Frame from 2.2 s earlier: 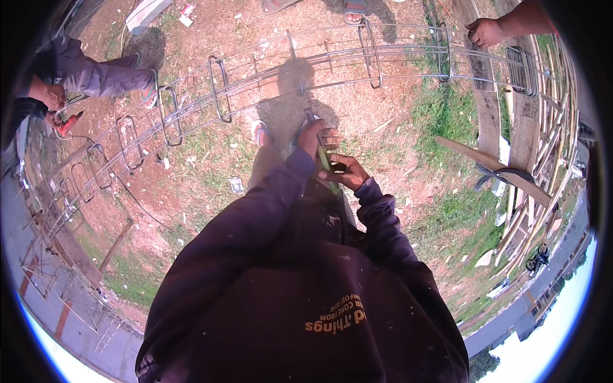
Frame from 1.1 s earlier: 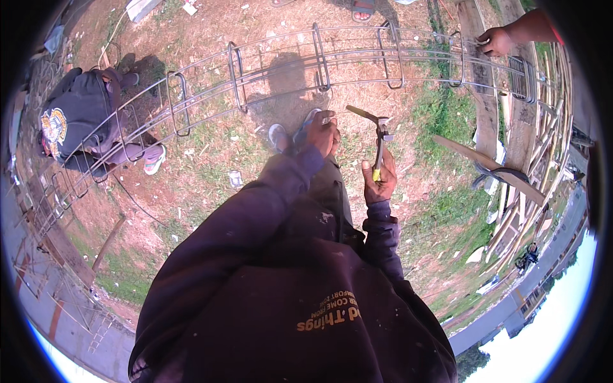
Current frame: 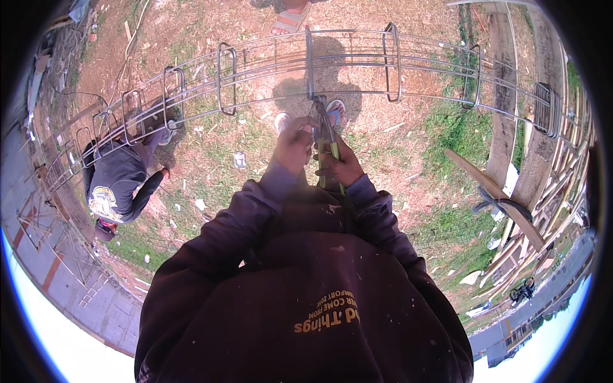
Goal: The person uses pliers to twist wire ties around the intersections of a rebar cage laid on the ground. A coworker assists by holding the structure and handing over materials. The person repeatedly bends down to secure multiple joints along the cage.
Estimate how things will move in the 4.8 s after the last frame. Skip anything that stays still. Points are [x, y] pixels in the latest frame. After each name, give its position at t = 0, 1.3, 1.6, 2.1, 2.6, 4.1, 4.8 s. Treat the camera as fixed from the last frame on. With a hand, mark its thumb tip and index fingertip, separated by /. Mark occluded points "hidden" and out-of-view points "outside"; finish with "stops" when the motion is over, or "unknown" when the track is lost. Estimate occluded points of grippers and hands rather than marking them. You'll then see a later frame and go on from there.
pliers with yellow-green handles: [326, 132] [332, 127] [331, 123] [382, 129] [433, 176] [475, 129] [455, 129]
left hand: [310, 126]/[317, 127] [319, 137]/[321, 133] [325, 138]/[325, 133] [282, 140]/[289, 135] [286, 145]/[292, 139] [465, 94]/[452, 90] [461, 100]/[449, 98]
right hand: [322, 155]/[327, 131] [328, 151]/[331, 154] [336, 146]/[350, 147] [377, 153]/[376, 135] [432, 170]/[425, 170] [478, 142]/[470, 127] [452, 139]/[456, 142]

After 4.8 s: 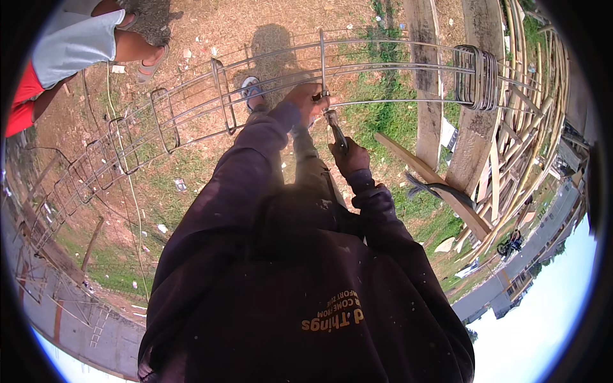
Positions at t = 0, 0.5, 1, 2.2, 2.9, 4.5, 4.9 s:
pliers with yellow-green handles: [337, 132] [346, 132] [348, 141] [349, 139] [354, 124] [347, 134] [355, 131]
left hand: [332, 102]/[323, 100] [333, 97]/[324, 97] [336, 102]/[322, 102] [335, 95]/[321, 96] [337, 91]/[323, 87] [347, 139]/[339, 134] [359, 145]/[353, 140]
right hand: [332, 145]/[341, 145] [349, 153]/[360, 136] [348, 166]/[360, 155] [371, 151]/[363, 170] [367, 155]/[380, 134] [347, 164]/[353, 149] [353, 158]/[363, 149]

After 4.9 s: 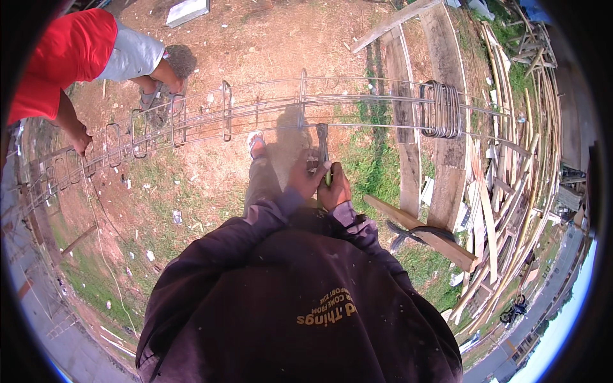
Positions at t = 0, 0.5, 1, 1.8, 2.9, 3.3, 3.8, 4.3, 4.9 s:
pliers with yellow-green handles: [324, 153] [305, 145] [343, 147] [399, 122] [372, 105] stops
thin tie wire: hidden hidden hidden hidden [237, 176] [232, 189] [221, 168] [228, 146] [232, 147]
left hand: [324, 160]/[321, 160] [298, 156]/[293, 159] [286, 153]/[287, 162] [211, 174]/[216, 176] [223, 174]/[226, 167] [208, 178]/[223, 189] [203, 149]/[205, 148] [226, 133]/[222, 138] [232, 146]/[231, 144]
right hand: [320, 175]/[329, 168] [303, 166]/[305, 169] [354, 149]/[346, 154] [392, 128]/[390, 136] [241, 181]/[240, 177] [242, 190]/[244, 185] [240, 174]/[242, 174] [233, 156]/[235, 154] [233, 152]/[235, 149]

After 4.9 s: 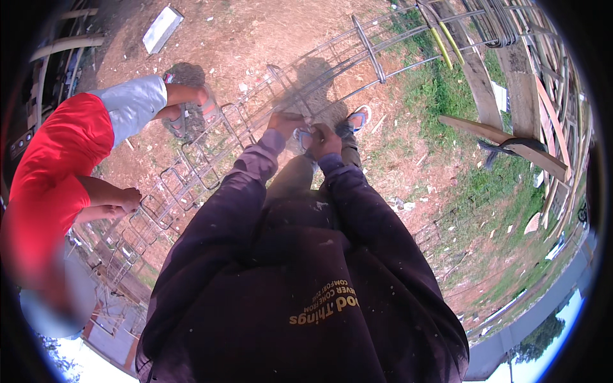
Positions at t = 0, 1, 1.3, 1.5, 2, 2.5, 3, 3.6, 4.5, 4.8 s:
thin tie wire: [309, 124] [310, 113] [312, 115] [312, 114] [319, 115] [316, 114] [320, 113] [324, 118] [320, 124] [311, 132]
left hand: [309, 124]/[305, 121] [311, 113]/[307, 114] [313, 116]/[310, 116] [311, 116]/[311, 116] [316, 120]/[312, 120] [319, 122]/[315, 119] [319, 120]/[316, 116] [322, 118]/[317, 120] [322, 121]/[313, 125] [320, 121]/[309, 124]
right hand: [313, 129]/[313, 126] [320, 120]/[316, 114] [320, 121]/[316, 114] [316, 121]/[314, 114] [325, 111]/[324, 108] [324, 107]/[327, 100] [323, 108]/[331, 95] [330, 123]/[331, 114] [330, 141]/[329, 134] [310, 146]/[308, 141]

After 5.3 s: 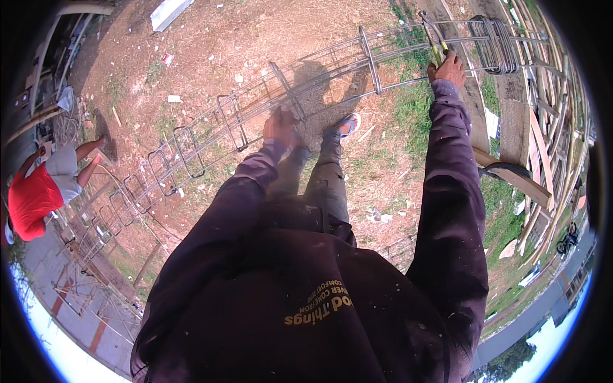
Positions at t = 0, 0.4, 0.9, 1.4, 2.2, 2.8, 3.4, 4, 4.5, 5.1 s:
pliers with yellow-green handles: [435, 44] [424, 72] [336, 146] [329, 141] [331, 142] [341, 133] [347, 135] [333, 148] [328, 153] [327, 150]
left hand: [287, 111]/[289, 113] [294, 109]/[300, 119] [301, 97]/[302, 120] [311, 111]/[306, 117] [311, 113]/[309, 116] [310, 115]/[308, 118] [311, 116]/[308, 122] [310, 113]/[305, 119] stops
right hand: [433, 64]/[448, 54] [419, 89]/[421, 83] [346, 172]/[341, 137] [335, 162]/[335, 134] [337, 161]/[347, 146] [357, 147]/[359, 123] [350, 129]/[364, 146] [339, 167]/[351, 152] [332, 163]/[332, 171] [328, 162]/[330, 170]

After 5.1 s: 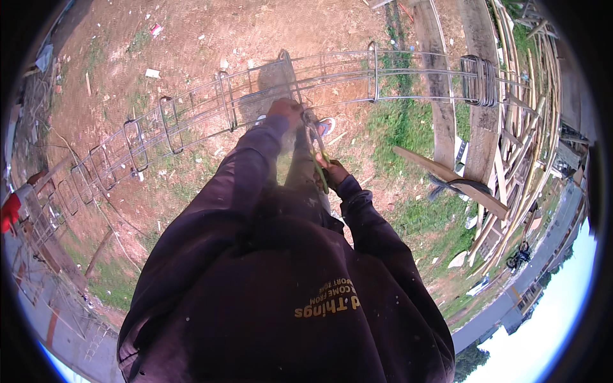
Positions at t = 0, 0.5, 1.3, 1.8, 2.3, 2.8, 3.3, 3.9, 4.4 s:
pliers with yellow-green handles: [317, 147] [318, 147] [318, 135] [316, 137] [312, 139] [314, 143] [339, 154] [337, 149] [322, 71]
left hand: [306, 106]/[298, 112] [308, 105]/[299, 109] [299, 102]/[293, 99] [278, 104]/[275, 100] [278, 127]/[279, 133] [303, 120]/[303, 127] [277, 112]/[275, 114] [278, 104]/[279, 102] [253, 165]/[259, 164]
right hand: [316, 158]/[315, 167] [315, 154]/[317, 159] [317, 158]/[330, 149] [311, 154]/[314, 151] [310, 137]/[308, 154] [317, 156]/[304, 138] [341, 160]/[335, 146] [340, 163]/[334, 148] [322, 87]/[327, 66]

